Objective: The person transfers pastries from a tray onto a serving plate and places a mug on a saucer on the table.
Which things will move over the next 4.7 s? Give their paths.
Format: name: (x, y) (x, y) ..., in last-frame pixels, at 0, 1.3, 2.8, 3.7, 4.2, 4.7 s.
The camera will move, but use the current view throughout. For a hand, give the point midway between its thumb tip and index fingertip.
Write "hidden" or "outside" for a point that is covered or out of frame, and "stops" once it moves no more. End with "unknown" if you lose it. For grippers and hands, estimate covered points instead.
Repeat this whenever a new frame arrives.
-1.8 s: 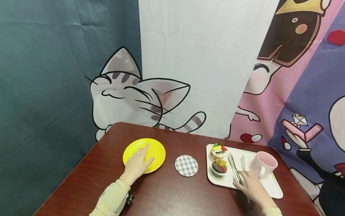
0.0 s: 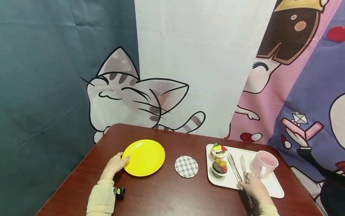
metal tongs: (240, 174) (251, 182) (241, 184) (241, 184) (236, 181) (233, 181)
right hand: (242, 182) (262, 191) (252, 191) (254, 197) (250, 194) (246, 193)

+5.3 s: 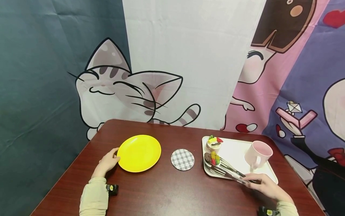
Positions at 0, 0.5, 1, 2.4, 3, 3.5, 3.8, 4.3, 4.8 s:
metal tongs: (232, 172) (232, 172) (237, 172) (212, 153) (184, 151) (164, 147) (154, 152) (152, 151) (145, 143)
chocolate cupcake with fruit topping: (212, 160) (212, 160) (216, 158) (195, 138) (167, 140) (149, 139) (138, 147) (133, 148) (133, 149)
right hand: (245, 184) (247, 184) (251, 184) (223, 164) (196, 161) (176, 157) (165, 159) (162, 157) (154, 147)

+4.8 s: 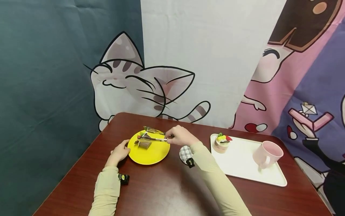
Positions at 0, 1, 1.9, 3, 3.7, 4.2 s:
chocolate cupcake with fruit topping: (143, 142) (146, 144) (146, 138) (148, 134) (146, 134) (145, 135)
right hand: (165, 142) (157, 138) (160, 143) (168, 148) (167, 145) (169, 145)

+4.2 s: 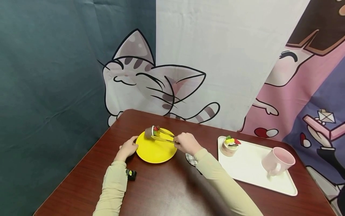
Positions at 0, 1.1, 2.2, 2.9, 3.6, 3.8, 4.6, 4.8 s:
metal tongs: (167, 137) (167, 136) (222, 141) (253, 153) (248, 162) (248, 161) (241, 156) (241, 155)
right hand: (176, 144) (177, 136) (230, 158) (262, 172) (258, 178) (256, 177) (246, 170) (245, 168)

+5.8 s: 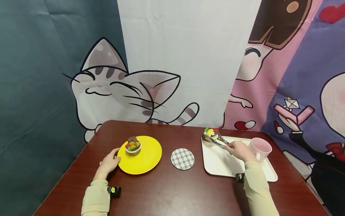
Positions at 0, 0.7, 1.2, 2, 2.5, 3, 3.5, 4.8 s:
metal tongs: (219, 142) (219, 144) (219, 144) (220, 143) (213, 144) (200, 145) (186, 150) (160, 159)
white cream cupcake with fruit topping: (210, 137) (211, 137) (210, 137) (210, 135) (203, 134) (187, 135) (172, 139) (145, 154)
right hand: (226, 151) (224, 150) (224, 152) (225, 150) (218, 150) (204, 150) (189, 153) (164, 165)

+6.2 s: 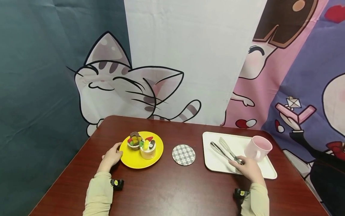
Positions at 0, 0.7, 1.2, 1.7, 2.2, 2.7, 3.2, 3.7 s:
metal tongs: (229, 155) (237, 164) stops
pink mug: (258, 148) (258, 148) (258, 149) (257, 149) (256, 148) (247, 139) (238, 136) (229, 134)
right hand: (232, 161) (249, 166) (255, 154) unknown

